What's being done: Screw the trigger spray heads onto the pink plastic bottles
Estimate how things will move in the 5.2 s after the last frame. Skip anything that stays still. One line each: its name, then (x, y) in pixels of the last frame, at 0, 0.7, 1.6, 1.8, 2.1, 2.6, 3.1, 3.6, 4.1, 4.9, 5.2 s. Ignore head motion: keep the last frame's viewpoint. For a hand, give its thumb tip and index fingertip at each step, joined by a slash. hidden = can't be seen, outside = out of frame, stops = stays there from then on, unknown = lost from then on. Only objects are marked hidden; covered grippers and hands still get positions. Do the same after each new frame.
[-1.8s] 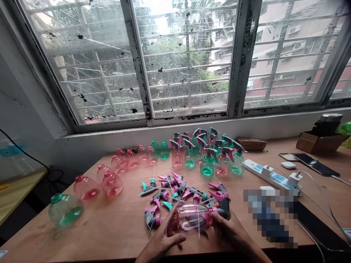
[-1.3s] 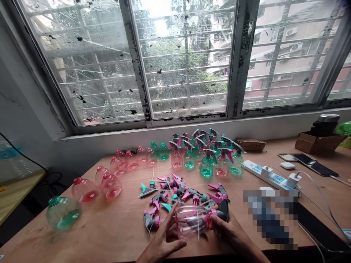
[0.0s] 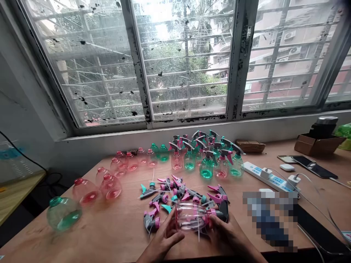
left hand: (181, 235)/(177, 204) (183, 237)/(174, 200) (182, 241)/(174, 201) (182, 241)/(175, 201) (184, 245)/(176, 201) (183, 244)/(175, 201) (183, 244)/(174, 200) (181, 243)/(176, 203) stops

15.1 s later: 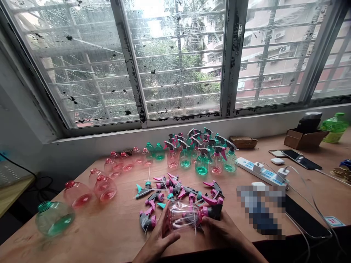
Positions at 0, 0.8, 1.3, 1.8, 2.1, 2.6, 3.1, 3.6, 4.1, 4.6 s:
right hand: (203, 217)/(200, 212) (202, 215)/(204, 225) (202, 217)/(201, 220) (201, 217)/(204, 224) (202, 217)/(204, 224) (201, 216)/(203, 223) (202, 216)/(201, 220) (202, 217)/(203, 225) (202, 217)/(199, 211) (202, 217)/(200, 218)

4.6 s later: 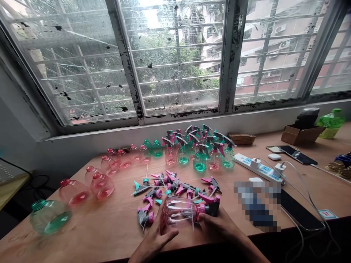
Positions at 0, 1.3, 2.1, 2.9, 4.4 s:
left hand: (176, 230)/(166, 195) (175, 231)/(166, 195) (176, 232)/(168, 195) (175, 232)/(169, 196) (175, 240)/(169, 199)
right hand: (199, 214)/(198, 214) (200, 210)/(203, 223) (199, 215)/(201, 221) (199, 212)/(201, 218) (202, 210)/(208, 224)

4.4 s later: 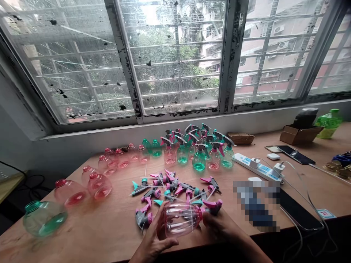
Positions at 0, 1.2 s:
pink plastic bottle: (182, 218) (196, 181)
grey and pink trigger spray head: (212, 207) (193, 164)
left hand: (174, 242)/(168, 200) (178, 232)/(173, 201)
right hand: (202, 211)/(208, 225) (188, 175)/(190, 175)

